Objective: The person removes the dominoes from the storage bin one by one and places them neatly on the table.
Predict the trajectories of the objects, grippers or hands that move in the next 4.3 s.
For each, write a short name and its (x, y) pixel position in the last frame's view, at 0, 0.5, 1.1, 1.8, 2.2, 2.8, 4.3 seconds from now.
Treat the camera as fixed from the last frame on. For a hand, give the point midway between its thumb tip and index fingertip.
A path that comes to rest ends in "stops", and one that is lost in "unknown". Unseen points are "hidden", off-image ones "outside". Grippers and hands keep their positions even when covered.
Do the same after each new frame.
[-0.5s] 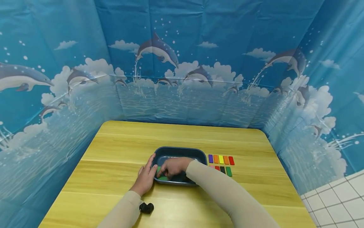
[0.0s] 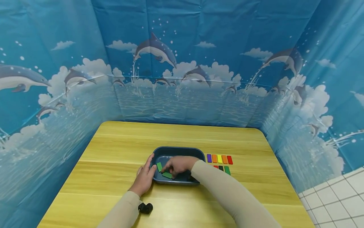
dark green domino: (167, 175) (168, 175) (171, 166) (222, 158) (234, 169) (233, 171) hidden
right hand: (172, 176) (173, 176) (176, 167) (227, 158) (239, 170) (239, 173) (206, 157)

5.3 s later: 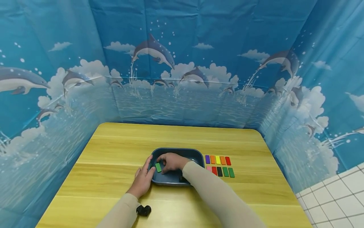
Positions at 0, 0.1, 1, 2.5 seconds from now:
light green domino: (159, 167) (158, 167) (165, 160) (207, 148)
right hand: (164, 167) (164, 168) (171, 160) (214, 149)

